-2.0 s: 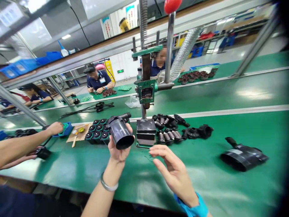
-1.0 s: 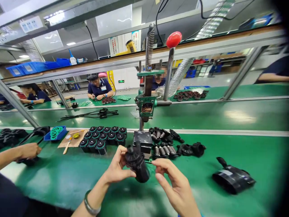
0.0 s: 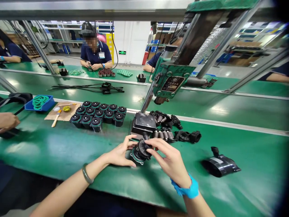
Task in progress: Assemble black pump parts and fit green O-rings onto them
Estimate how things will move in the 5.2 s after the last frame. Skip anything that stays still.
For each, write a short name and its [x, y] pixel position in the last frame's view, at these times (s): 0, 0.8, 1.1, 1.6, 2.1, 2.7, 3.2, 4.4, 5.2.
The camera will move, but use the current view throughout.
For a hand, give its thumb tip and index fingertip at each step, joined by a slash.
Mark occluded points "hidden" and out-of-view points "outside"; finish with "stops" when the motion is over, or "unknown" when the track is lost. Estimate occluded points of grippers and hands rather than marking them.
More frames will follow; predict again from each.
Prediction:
black cylindrical pump body with green O-ring: [136, 157] [138, 153] [137, 153] [138, 153] [139, 152] [139, 153] [137, 149] [144, 142] [146, 177]
black pump cover with spout: [144, 148] [175, 160] [183, 165] [183, 165] [183, 165] [183, 165] [183, 165] [175, 168] [186, 167]
assembled black pump with white label: [220, 165] [220, 165] [220, 165] [212, 164] [190, 165] [192, 164] [210, 160] [211, 165] [211, 165]
left hand: [138, 169]/[137, 137] [136, 162]/[137, 138] [134, 160]/[136, 139] [136, 161]/[137, 139] [137, 163]/[138, 139] [141, 165]/[138, 138] [141, 160]/[136, 139] [139, 134]/[137, 124] [133, 172]/[145, 148]
right hand: [150, 148]/[145, 143] [173, 160]/[170, 157] [225, 152]/[231, 153] [222, 152]/[202, 146] [197, 155]/[188, 144] [198, 154]/[191, 144] [213, 154]/[215, 148] [171, 166]/[169, 161] [156, 202]/[157, 156]

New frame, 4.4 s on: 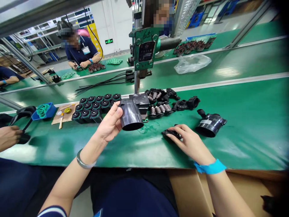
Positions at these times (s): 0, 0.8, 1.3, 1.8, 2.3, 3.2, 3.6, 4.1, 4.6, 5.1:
black cylindrical pump body with green O-ring: [131, 116] [136, 142] [136, 133] [134, 132] [134, 132] [129, 133] [134, 132] [131, 132] [128, 131] [127, 132]
black pump cover with spout: [171, 134] [174, 127] [174, 127] [166, 129] [141, 120] [127, 125] [133, 119] [129, 123] [127, 128] [127, 129]
left hand: [122, 108]/[125, 103] [123, 140]/[135, 121] [140, 150]/[135, 124] [132, 143]/[135, 127] [133, 141]/[136, 126] [136, 143]/[132, 122] [136, 142]/[129, 123] [136, 142]/[130, 124] stops
right hand: [168, 134]/[167, 131] [146, 157]/[141, 123] [146, 142]/[145, 125] [170, 133]/[167, 128] [151, 124]/[144, 120] [135, 128]/[129, 125] [141, 121]/[137, 117] [140, 122]/[134, 121] [134, 126]/[129, 130] [133, 127]/[128, 130]

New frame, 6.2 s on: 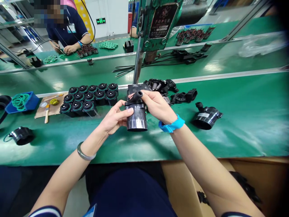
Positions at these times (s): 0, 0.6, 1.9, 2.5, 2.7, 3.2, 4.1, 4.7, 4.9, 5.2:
black cylindrical pump body with green O-ring: [136, 118] [135, 129] [126, 128] [125, 127] [125, 127] [124, 128] [122, 123] [120, 119] [117, 116] [121, 120]
black pump cover with spout: [136, 99] [139, 116] [129, 125] [131, 124] [130, 125] [130, 127] [121, 115] [115, 107] [111, 101] [114, 103]
left hand: [136, 109]/[128, 107] [139, 128]/[132, 113] [132, 134]/[131, 119] [135, 135]/[131, 119] [134, 135]/[131, 119] [134, 136]/[129, 117] outside [122, 120]/[116, 110] [111, 107]/[111, 105] [114, 109]/[116, 106]
right hand: [137, 92]/[132, 104] [138, 106]/[131, 103] [134, 122]/[129, 118] [137, 121]/[130, 118] [136, 122]/[129, 120] [135, 127]/[128, 122] [121, 112]/[110, 103] [128, 103]/[120, 100] [130, 111]/[119, 101] [132, 114]/[121, 103]

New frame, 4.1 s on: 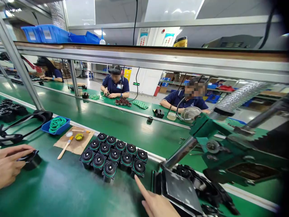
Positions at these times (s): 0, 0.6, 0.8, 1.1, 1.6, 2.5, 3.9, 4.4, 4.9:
black cylindrical pump body with green O-ring: outside outside outside outside outside outside outside outside [178, 195]
black pump cover with spout: outside [155, 213] [160, 210] outside outside outside outside outside [191, 191]
left hand: [11, 159]/[22, 147] outside/[151, 211] outside/[149, 204] outside/[155, 208] outside outside outside outside [192, 213]/[182, 176]
right hand: [148, 202]/[136, 175] outside/[166, 207] outside outside outside outside unknown

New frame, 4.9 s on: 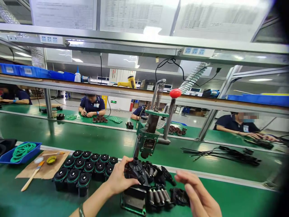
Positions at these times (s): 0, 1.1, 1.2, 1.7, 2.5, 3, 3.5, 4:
black cylindrical pump body with green O-ring: [131, 175] [137, 172] stops
black pump cover with spout: [137, 169] [143, 167] stops
metal press lever with red knob: [171, 112] [171, 113] [173, 113] [171, 112] [175, 114] [179, 119] [177, 119] [179, 120]
left hand: [137, 183]/[133, 162] [142, 178]/[139, 159] stops

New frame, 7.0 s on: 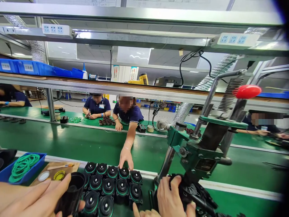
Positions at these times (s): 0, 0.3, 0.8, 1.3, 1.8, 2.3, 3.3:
black pump cover with spout: hidden hidden [194, 196] [201, 204] [191, 192] [190, 194] [194, 194]
right hand: [168, 182]/[176, 177] [183, 192]/[177, 177] [141, 214]/[142, 213] [154, 201]/[151, 188] [138, 209]/[137, 191] [137, 207]/[136, 190] [140, 200]/[138, 185]

